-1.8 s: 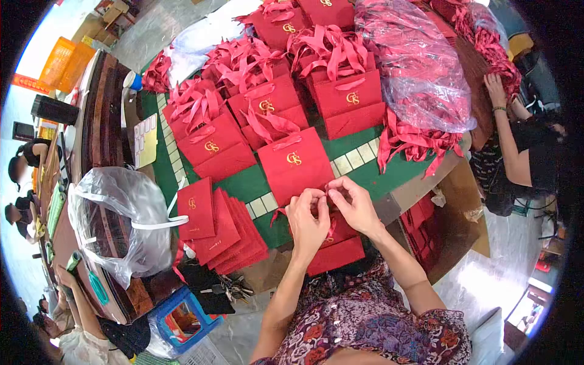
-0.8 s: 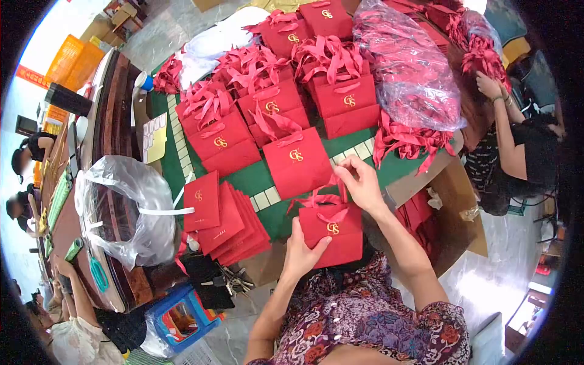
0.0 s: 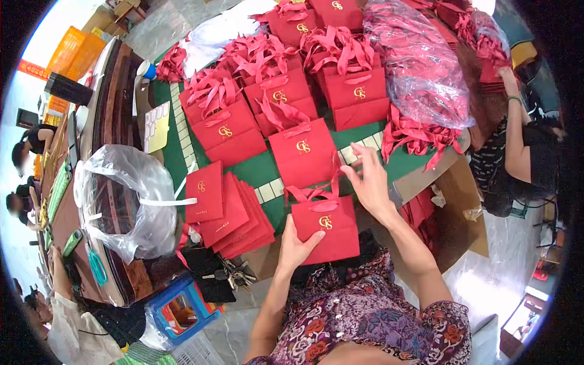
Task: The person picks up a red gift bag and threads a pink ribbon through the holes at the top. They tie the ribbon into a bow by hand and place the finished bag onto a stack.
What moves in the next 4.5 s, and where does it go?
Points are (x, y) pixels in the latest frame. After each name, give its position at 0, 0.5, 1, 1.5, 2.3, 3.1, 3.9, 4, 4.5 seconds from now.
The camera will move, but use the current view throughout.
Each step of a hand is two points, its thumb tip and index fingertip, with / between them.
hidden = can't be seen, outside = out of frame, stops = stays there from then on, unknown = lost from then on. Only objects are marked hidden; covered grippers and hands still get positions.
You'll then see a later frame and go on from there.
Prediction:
red gift bag with ribbon handles: (326, 230) (326, 236) (330, 235) (326, 233) (310, 167) stops
red gift bag with gold logo: (204, 193) (204, 193) (204, 193) (204, 193) (204, 193) (225, 203) (309, 231) (310, 235) (317, 240)
pink ribbon: hidden hidden hidden hidden hidden (377, 167) (370, 179) stops
left hand: (323, 231)/(306, 211) (305, 223)/(301, 216) (325, 232)/(310, 215) (320, 227)/(304, 214) (283, 165)/(250, 147) (248, 216)/(244, 210) (321, 216)/(319, 192) (321, 218)/(319, 195) (325, 225)/(315, 212)
right hand: (345, 163)/(352, 156) (317, 220)/(319, 215) (341, 196)/(348, 193) (345, 189)/(349, 184) (351, 201)/(351, 194) (366, 195)/(367, 191) (351, 218)/(350, 213) (345, 222)/(344, 214) (334, 221)/(336, 217)

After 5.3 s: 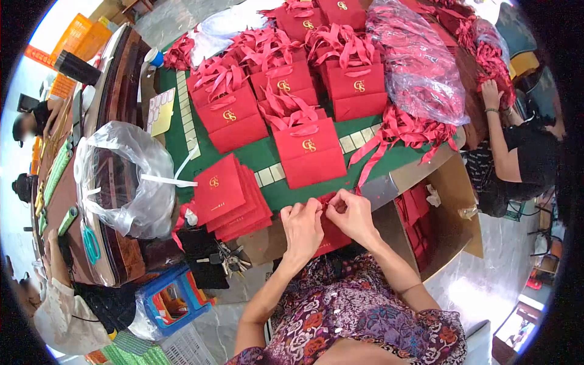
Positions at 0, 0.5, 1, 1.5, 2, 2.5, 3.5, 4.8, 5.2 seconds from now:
red gift bag with gold logo: (324, 227) (323, 230) (324, 232) (314, 229) (318, 232) (312, 223) (303, 221) (330, 217) (329, 216)
pink ribbon: (365, 172) (363, 174) (362, 174) (368, 172) (340, 207) (333, 211) (306, 205) (324, 194) (322, 194)
left hand: (318, 211)/(318, 208) (317, 210)/(321, 202) (329, 210)/(323, 204) (329, 220)/(333, 217) (327, 218)/(326, 218) (312, 197)/(307, 198) (304, 238)/(295, 227) (304, 215)/(303, 209) (306, 215)/(301, 211)
right hand: (330, 207)/(335, 205) (329, 210)/(334, 207) (336, 207)/(334, 201) (332, 206)/(334, 203) (329, 181)/(332, 179) (349, 228)/(355, 219) (307, 239)/(306, 228) (315, 213)/(320, 210) (317, 217)/(315, 211)

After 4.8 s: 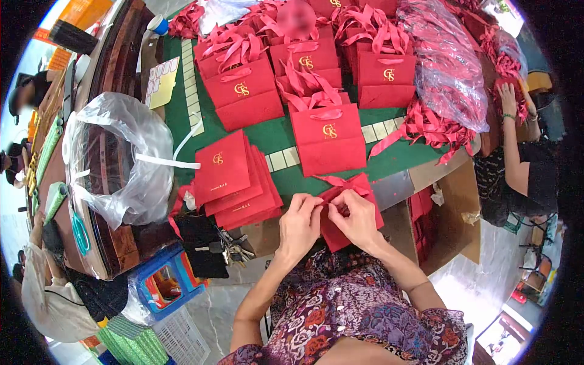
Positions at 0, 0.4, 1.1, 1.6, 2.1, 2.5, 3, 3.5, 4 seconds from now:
red gift bag with gold logo: (348, 213) (348, 212) (341, 223) (344, 226) (345, 228) (345, 223) (343, 215) (351, 228) (331, 224)
pink ribbon: (342, 186) (342, 186) (335, 205) (327, 200) (328, 193) (334, 190) (349, 189) (368, 166) (338, 170)
left hand: (319, 208)/(318, 201) (321, 207)/(316, 203) (328, 212)/(328, 208) (316, 203)/(315, 195) (325, 192)/(318, 183) (330, 189)/(327, 183) (331, 194)/(326, 176) (343, 241)/(332, 215) (339, 253)/(332, 235)
right hand: (331, 206)/(337, 203) (334, 212)/(333, 205) (333, 205)/(336, 202) (331, 187)/(336, 182) (338, 189)/(341, 184) (340, 187)/(337, 179) (356, 170)/(352, 171) (374, 137)/(371, 139) (337, 216)/(338, 191)

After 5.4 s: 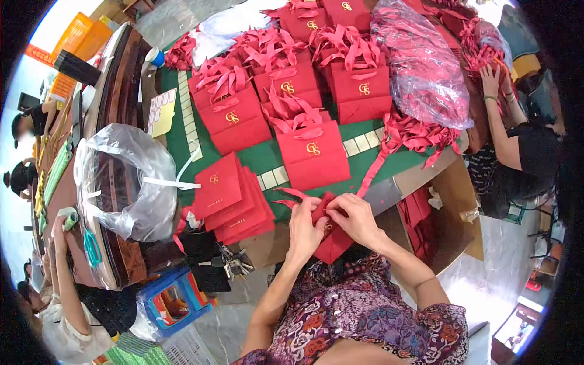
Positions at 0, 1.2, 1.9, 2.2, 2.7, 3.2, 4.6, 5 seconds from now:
pink ribbon: (292, 194) (307, 194) (313, 190) (296, 184) (295, 184) (298, 194) (307, 197) (307, 194)
pink ribbon: (372, 173) (378, 172) (345, 218) (339, 189) (346, 202) (332, 208) (319, 206) (325, 227)
left hand: (324, 218)/(316, 202) (336, 218)/(331, 210) (331, 224)/(334, 220) (313, 204)/(310, 199) (320, 205)/(318, 202) (301, 227)/(295, 209) (316, 226)/(312, 220) (318, 228)/(320, 226)
right hand: (329, 213)/(333, 209) (344, 208)/(344, 203) (332, 188)/(333, 185) (356, 193)/(355, 190) (384, 180)/(372, 184) (316, 226)/(317, 222) (323, 216)/(324, 210) (323, 221)/(326, 216)

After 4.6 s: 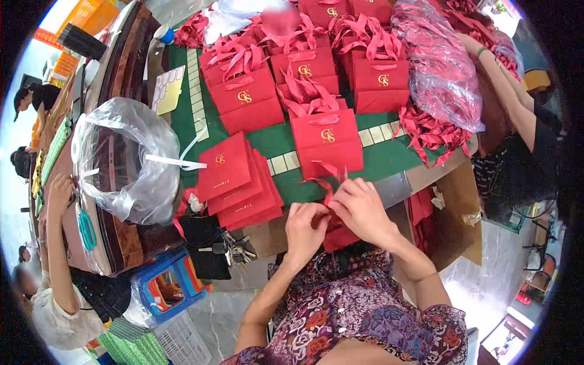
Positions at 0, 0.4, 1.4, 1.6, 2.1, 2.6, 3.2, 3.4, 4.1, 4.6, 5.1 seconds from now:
red gift bag with gold logo: (339, 224) (345, 226) (352, 215) (354, 216) (359, 223) (367, 251) (346, 155) (359, 156) stops
red gift bag with gold logo: (224, 166) (224, 166) (224, 166) (224, 166) (224, 166) (224, 166) (224, 166) (224, 166) (253, 189) (303, 218) (297, 218)
pink ribbon: (333, 194) (338, 217) (349, 225) (349, 228) (340, 189) (339, 160) (325, 102) stops
pink ribbon: hidden hidden hidden hidden hidden hidden hidden hidden (405, 145) (377, 182) (381, 181)
left hand: (326, 216)/(323, 209) (329, 218)/(332, 216) (329, 190)/(324, 189) (336, 190)/(331, 190) (325, 205)/(313, 189) (315, 208)/(313, 195) (311, 144)/(294, 128) (278, 163)/(254, 134) (285, 214)/(268, 195) (303, 209)/(288, 186) (300, 209)/(287, 194)
right hand: (335, 206)/(337, 199) (335, 211)/(338, 206) (345, 183)/(347, 177) (344, 186)/(342, 179) (349, 171)/(349, 170) (353, 139)/(352, 132) (352, 178)/(362, 157) (353, 180)/(360, 161) (388, 159)/(390, 156) (346, 218)/(346, 215) (331, 219)/(332, 212)

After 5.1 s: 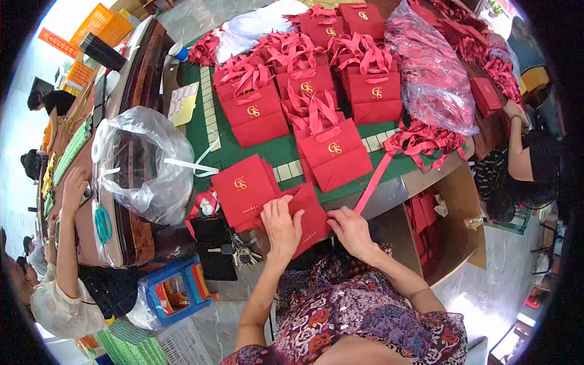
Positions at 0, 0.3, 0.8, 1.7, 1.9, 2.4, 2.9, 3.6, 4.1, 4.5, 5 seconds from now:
red gift bag with gold logo: (299, 219) (310, 218) (335, 230) (334, 230) (335, 229) (336, 220) (342, 224) (324, 170) (332, 204) (332, 219) (333, 220)
red gift bag with gold logo: hidden hidden hidden hidden hidden hidden hidden (279, 211) (251, 199) (256, 194) (256, 196)
pink ribbon: (374, 182) (378, 176) (381, 170) (379, 169) stops
left hand: (302, 212)/(290, 197) (309, 217)/(305, 206) (334, 209)/(335, 197) (331, 209)/(336, 195) (329, 209)/(337, 196) (312, 196)/(316, 185) (307, 205)/(308, 189) (240, 200)/(240, 190) (214, 194)/(212, 183) (249, 198)/(239, 179) (286, 215)/(284, 198)
right hand: (332, 221)/(332, 214) (350, 214)/(352, 210) (349, 210)/(350, 206) (341, 208)/(345, 204) (339, 206)/(344, 202) (353, 203)/(363, 194) (360, 204)/(362, 195) (356, 191)/(361, 187) (370, 203)/(370, 199) (367, 214)/(368, 207) (369, 218)/(369, 210)

